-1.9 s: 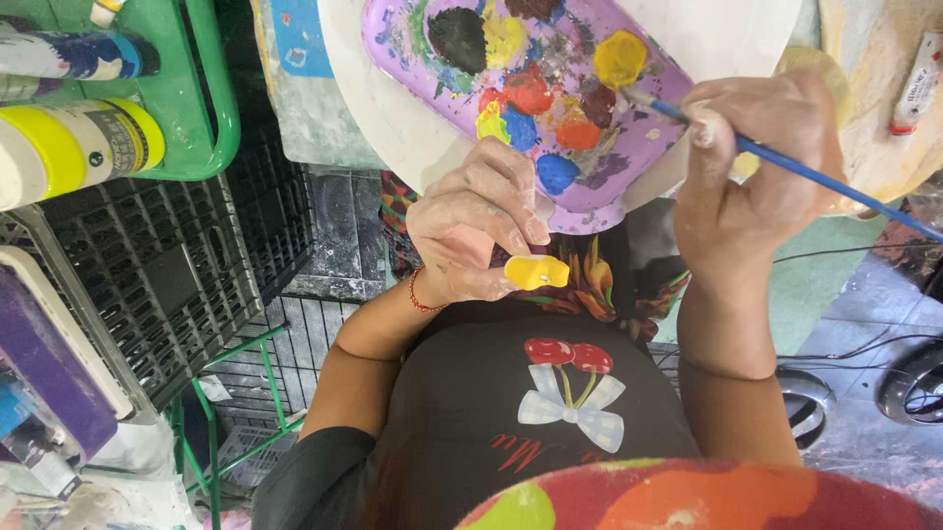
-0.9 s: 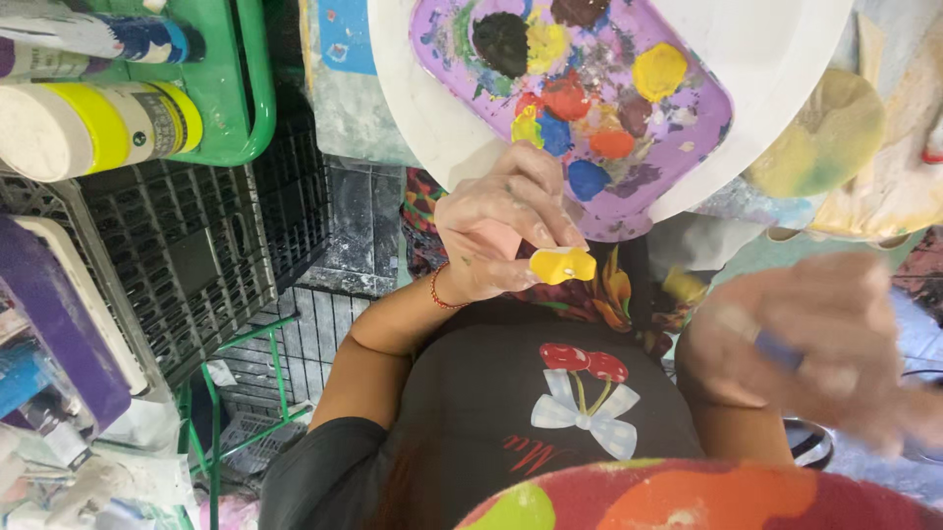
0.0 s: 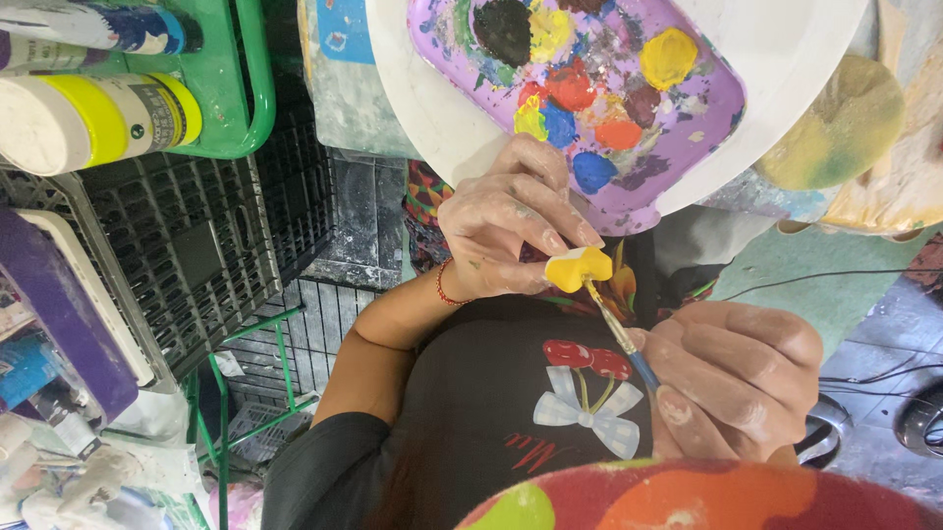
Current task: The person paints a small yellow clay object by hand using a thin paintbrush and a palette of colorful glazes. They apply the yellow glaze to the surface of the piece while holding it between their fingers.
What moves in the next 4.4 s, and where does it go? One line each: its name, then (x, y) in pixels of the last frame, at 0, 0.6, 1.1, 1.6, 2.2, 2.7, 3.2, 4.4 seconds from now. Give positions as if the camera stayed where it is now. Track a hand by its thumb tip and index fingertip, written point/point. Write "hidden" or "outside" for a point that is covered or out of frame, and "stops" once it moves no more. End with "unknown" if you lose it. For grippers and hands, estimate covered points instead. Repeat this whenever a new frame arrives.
small yellow clay piece: (578, 268) (586, 272) (593, 273) (592, 262) (610, 298) (610, 298) (617, 299) (613, 289)
thin blue paintbrush: (650, 380) (709, 389) (674, 384) (755, 384) (807, 277) (795, 246) (796, 247) (787, 301)
left hand: (565, 272)/(556, 241) (572, 277)/(561, 250) (580, 275)/(567, 249) (573, 277)/(572, 239) (576, 306)/(590, 275) (579, 308)/(592, 273) (584, 309)/(596, 272) (585, 294)/(592, 267)
right hand: (641, 369)/(660, 388) (663, 369)/(727, 383) (666, 369)/(693, 388) (704, 385)/(757, 374) outside/(803, 274) (913, 262)/(884, 167) (885, 270)/(805, 257) (835, 294)/(792, 289)

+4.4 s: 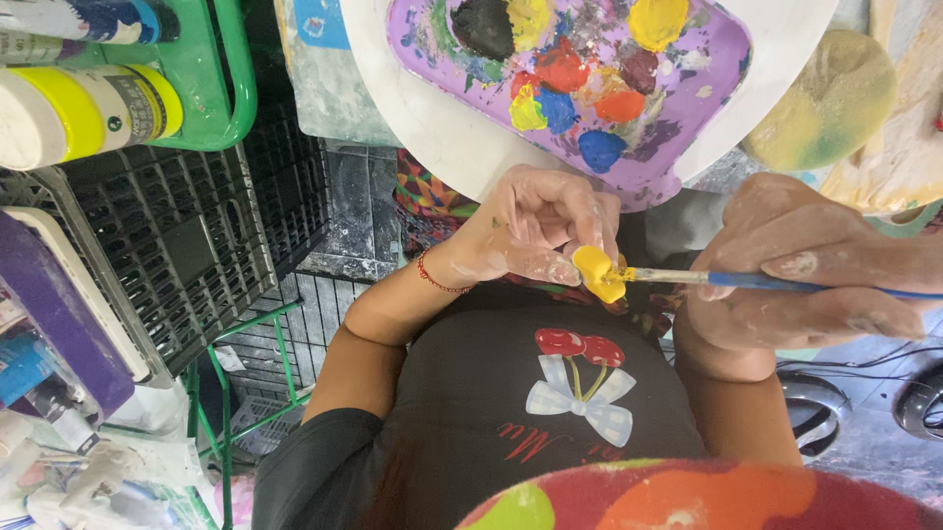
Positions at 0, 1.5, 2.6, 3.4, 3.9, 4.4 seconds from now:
small yellow clay piece: (598, 274) (621, 273) (590, 255) (593, 245) stops
thin blue paintbrush: (778, 283) (866, 271) (754, 352) (766, 340) (769, 340) (771, 316)
left hand: (570, 279)/(577, 253) (591, 285)/(592, 251) (572, 262)/(555, 237) (579, 254)/(557, 231) (586, 245)/(568, 226) (584, 253)/(565, 231)
right hand: (825, 274)/(782, 271) (905, 364)/(832, 259) (661, 314)/(904, 350) (743, 301)/(759, 291) (830, 380)/(808, 316) (836, 326)/(772, 290)

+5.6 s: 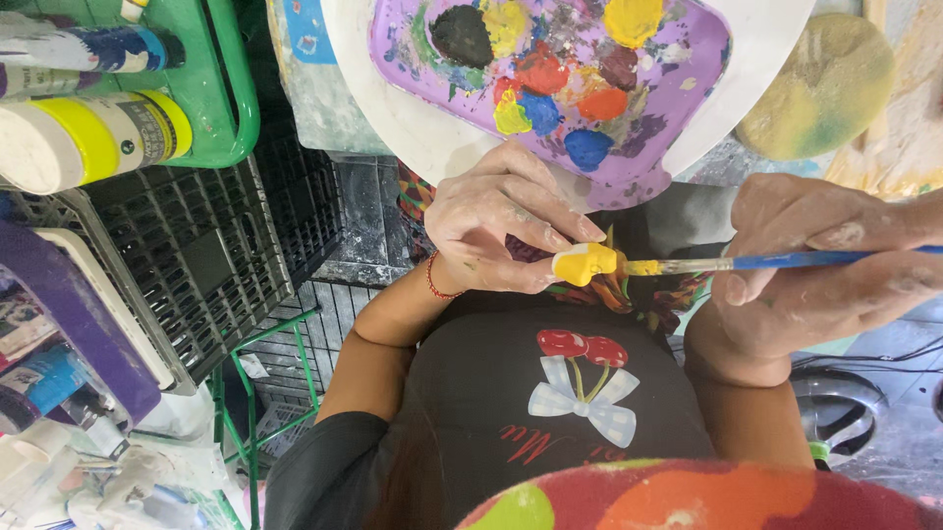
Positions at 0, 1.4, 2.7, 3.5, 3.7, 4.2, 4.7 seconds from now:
small yellow clay piece: (584, 264) (600, 331) (597, 402) (615, 402) (620, 402) (549, 318) (464, 74)
thin blue paintbrush: (788, 259) (787, 329) (859, 475) outside outside outside (771, 21)
left hand: (565, 261)/(549, 239) (572, 336)/(588, 310) (568, 405)/(593, 371) (583, 401)/(613, 369) (587, 404)/(618, 369) (506, 341)/(529, 286) (450, 104)/(452, 57)
right hand: (824, 243)/(899, 284) (810, 320)/(886, 326) outside/(871, 429) (772, 495)/outside outside outside outside

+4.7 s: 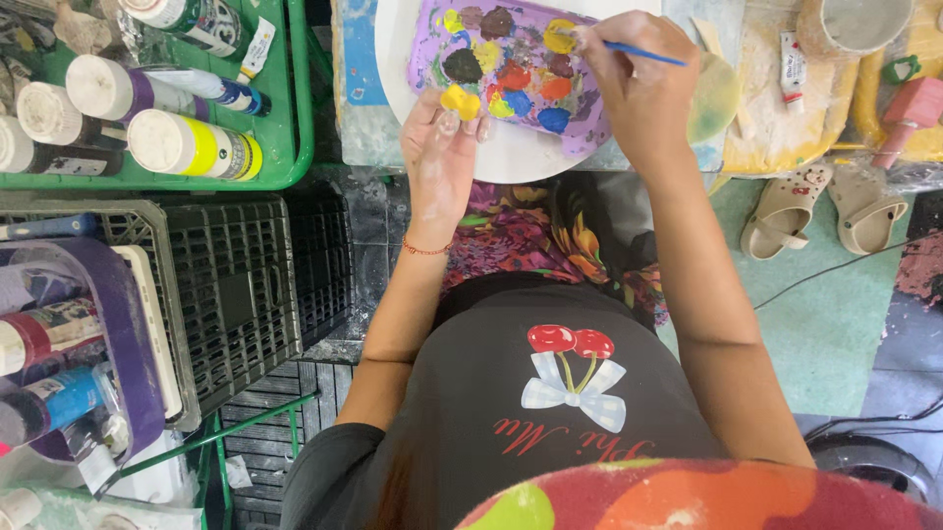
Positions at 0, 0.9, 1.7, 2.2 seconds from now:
small yellow clay piece: (460, 102) (497, 107) stops
thin blue paintbrush: (625, 49) (650, 32) (664, 19) (644, 27)
left hand: (451, 118)/(452, 95) (485, 125)/(484, 106) stops
right hand: (583, 20)/(597, 30) outside/(616, 20) (627, 4)/(629, 15) (608, 18)/(614, 28)

